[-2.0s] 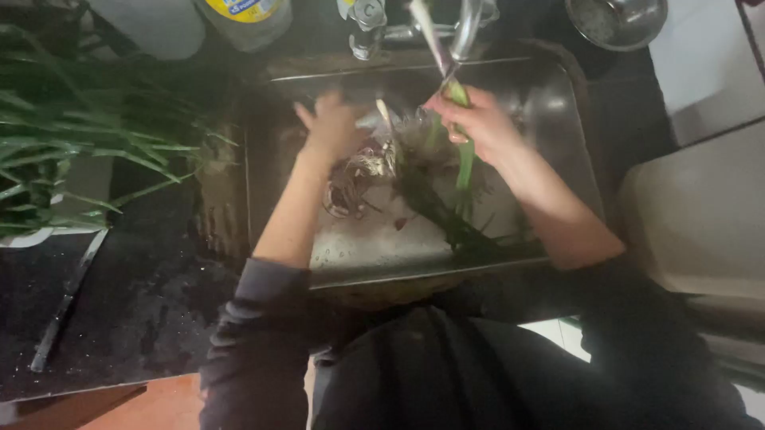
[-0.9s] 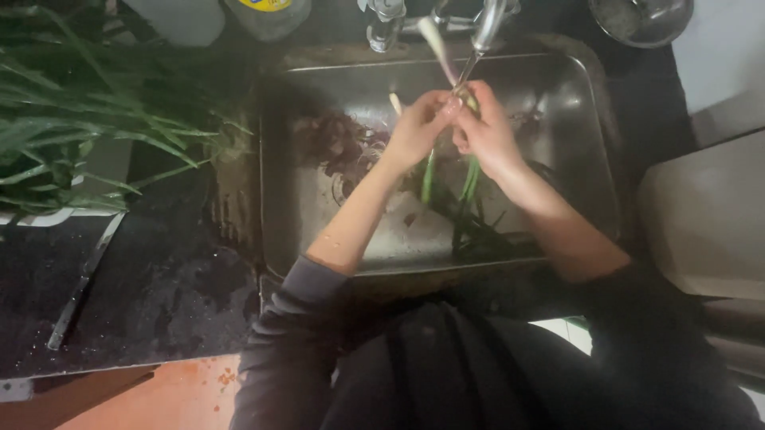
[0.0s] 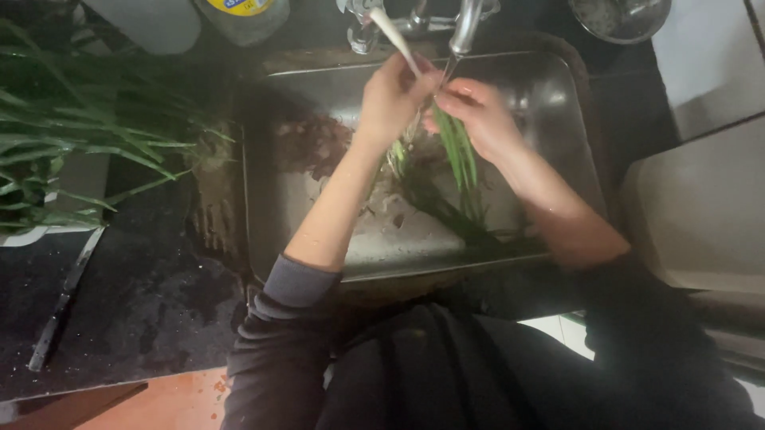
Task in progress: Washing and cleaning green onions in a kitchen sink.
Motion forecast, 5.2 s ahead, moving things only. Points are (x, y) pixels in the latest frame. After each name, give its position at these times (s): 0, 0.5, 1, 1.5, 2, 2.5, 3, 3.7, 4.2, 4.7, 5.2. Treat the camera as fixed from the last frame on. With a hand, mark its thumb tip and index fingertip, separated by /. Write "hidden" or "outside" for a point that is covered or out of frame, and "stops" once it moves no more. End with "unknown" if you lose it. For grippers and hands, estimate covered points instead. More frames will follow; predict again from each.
green onion with purple-tinged stem: (440, 107) (452, 141) (482, 160) (434, 158) (427, 168) (425, 168) (409, 132) (399, 131) (399, 160) (405, 160) (408, 161)
kitchen knife: (67, 294) (67, 294) (67, 294) (67, 294) (67, 294) (67, 294) (67, 294) (156, 292) (423, 95) (420, 101) (417, 119)
left hand: (428, 66)/(424, 67) (416, 55)/(426, 69) (359, 60)/(357, 54) (448, 117)/(450, 98) (434, 118)/(433, 111) (433, 118)/(434, 106) (398, 125)/(405, 113) (400, 124)/(400, 120) (393, 133)/(392, 121) (411, 137)/(408, 129) (409, 136)/(407, 124)
right hand: (441, 98)/(432, 96) (460, 144)/(454, 140) (488, 161)/(479, 159) (456, 113)/(448, 93) (438, 83)/(430, 81) (465, 148)/(462, 120) (283, 183)/(272, 179) (175, 271)/(172, 268) (433, 96)/(417, 97) (423, 105)/(429, 107) (402, 125)/(420, 135)

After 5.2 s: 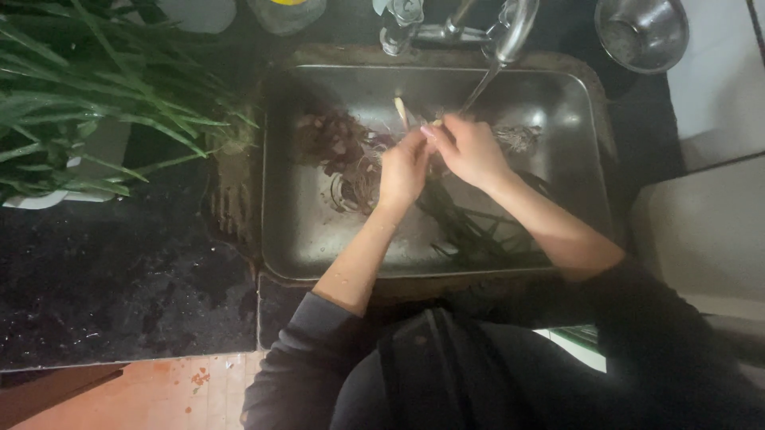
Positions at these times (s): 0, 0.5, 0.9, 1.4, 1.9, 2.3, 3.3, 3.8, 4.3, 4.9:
green onion with purple-tinged stem: (428, 167) (428, 166) (420, 158) (455, 152) (508, 159) (467, 138) (447, 142) (412, 118) (321, 65) (379, 108)
kitchen knife: (445, 125) (466, 94) (155, 247) (122, 255) stops
left hand: (433, 142)/(432, 129) (429, 139)/(424, 130) (422, 141)/(415, 135) (451, 111)/(446, 118) (472, 113)/(479, 118) (455, 135)/(462, 131) (445, 123)/(439, 123) (415, 82)/(406, 79) (300, 35)/(297, 42) (373, 68)/(372, 65)
right hand: (427, 130)/(443, 141) (474, 121)/(474, 105) (185, 246)/(149, 240) (463, 113)/(453, 110) (517, 135)/(506, 128) (467, 113)/(466, 106) (458, 142)/(454, 128) (427, 107)/(427, 123) (433, 115)/(439, 133) (476, 116)/(462, 114)

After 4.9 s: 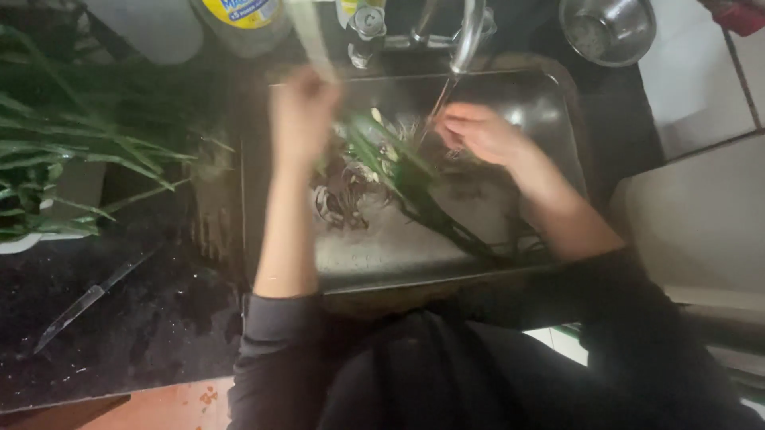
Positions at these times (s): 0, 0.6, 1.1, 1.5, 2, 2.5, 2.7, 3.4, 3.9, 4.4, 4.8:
green onion with purple-tinged stem: (347, 125) (419, 150) (419, 137) (427, 134) (400, 122) (220, 60) (275, 55) (415, 113) (417, 114) (457, 110) (461, 105)
left hand: (336, 88)/(335, 85) (430, 133)/(431, 131) (423, 114)/(419, 117) (437, 122)/(430, 115) (405, 95)/(396, 92) (190, 37)/(179, 22) (260, 24)/(248, 46) (425, 93)/(412, 92) (426, 91)/(414, 90) (463, 109)/(447, 105) (461, 116)/(448, 116)
right hand: (446, 123)/(433, 122) (440, 84)/(443, 81) (441, 140)/(442, 128) (435, 138)/(433, 141) (412, 114)/(410, 125) (449, 145)/(452, 155) (408, 134)/(409, 149) (433, 122)/(432, 124) (439, 115)/(444, 112) (461, 74)/(453, 67) (465, 74)/(458, 68)

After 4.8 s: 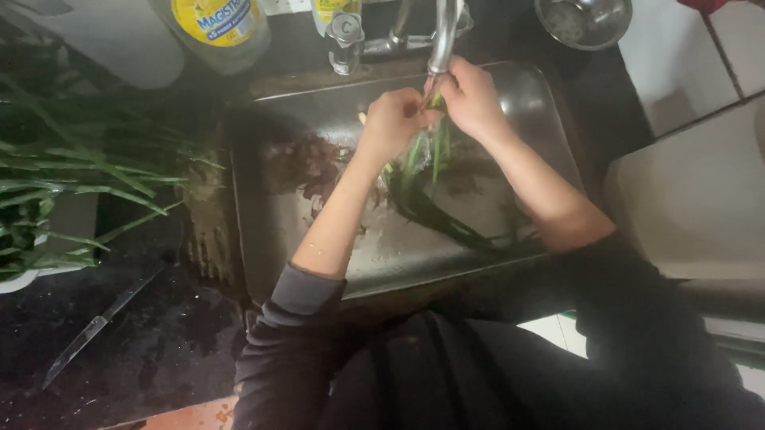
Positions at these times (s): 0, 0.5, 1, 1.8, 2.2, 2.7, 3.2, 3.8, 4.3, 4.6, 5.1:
green onion with purple-tinged stem: (438, 107) (439, 102) (531, 53) (436, 121) (404, 126) (402, 127) (402, 129) (383, 129) (31, 58) outside outside
left hand: (438, 118)/(426, 119) (425, 137)/(422, 141) (401, 170)/(400, 174) (429, 122)/(430, 116) (406, 129)/(403, 131) (400, 139)/(403, 134) (403, 98)/(405, 99) (382, 103)/(368, 84) unknown
right hand: (438, 76)/(431, 71) (443, 64)/(433, 73) outside/(565, 9) (440, 86)/(425, 94) (397, 108)/(391, 100) (413, 127)/(404, 120) (433, 82)/(420, 80) (383, 67)/(351, 75) (274, 145)/(285, 155) (4, 89)/outside (39, 148)/outside

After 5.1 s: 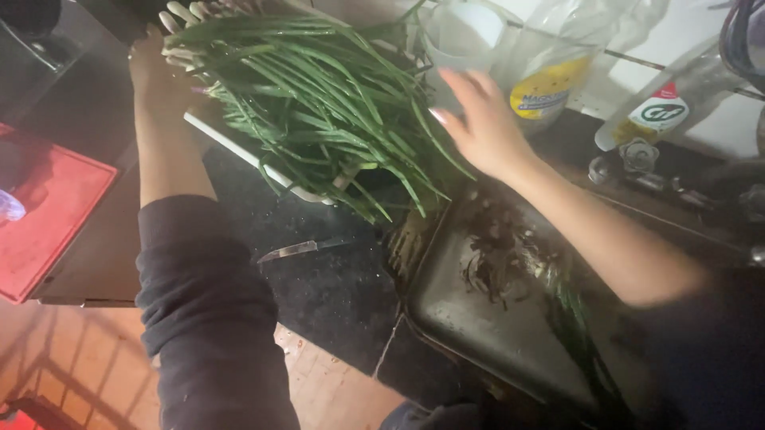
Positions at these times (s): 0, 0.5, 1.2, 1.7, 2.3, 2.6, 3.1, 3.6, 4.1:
green onion with pale yellowish stem: (562, 287) (562, 287) (642, 292) (645, 299) (674, 317) (611, 294) (614, 285) (587, 273) (595, 283)
kitchen knife: (313, 246) (313, 246) (313, 246) (313, 246) (313, 246) (313, 246) (347, 225) (391, 231) (679, 252)
left hand: (165, 28)/(163, 34) (428, 136)/(435, 116) (647, 274)/(644, 277) (619, 235)/(625, 242) (527, 225)/(511, 209) (631, 262)/(637, 265) (642, 256)/(642, 271) (616, 257)/(617, 252) (622, 267)/(632, 259)
right hand: (440, 114)/(447, 73) (604, 262)/(597, 264) (657, 290)/(656, 283) (639, 300)/(650, 296) (667, 319)/(672, 313) (617, 299)/(626, 290) (368, 228)/(363, 220) (417, 243)/(407, 222) (671, 266)/(674, 259)

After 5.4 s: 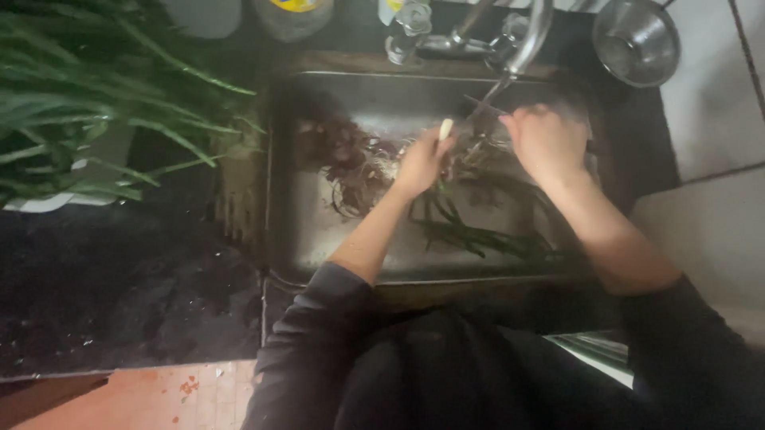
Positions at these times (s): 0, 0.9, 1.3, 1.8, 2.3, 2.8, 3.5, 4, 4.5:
green onion with pale yellowish stem: (435, 173) (446, 164) (462, 150) (436, 132) (423, 136) (314, 112) (456, 114) (497, 114) (501, 103)
kitchen knife: (504, 115) (142, 243) stops
left hand: (451, 138)/(448, 134) (450, 101)/(453, 120) (475, 129)/(464, 129) (444, 110)/(431, 107) (449, 100)/(450, 107) (321, 51)/(320, 68) (478, 79)/(482, 86) (481, 109)/(466, 94) (488, 105)/(485, 121)
right hand: (498, 122)/(516, 123) (483, 100)/(475, 94) (477, 150)/(470, 147) (448, 119)/(440, 122) (454, 114)/(449, 125) (477, 122)/(476, 132) (468, 126)/(459, 103) (493, 116)/(495, 105) (499, 94)/(497, 91)

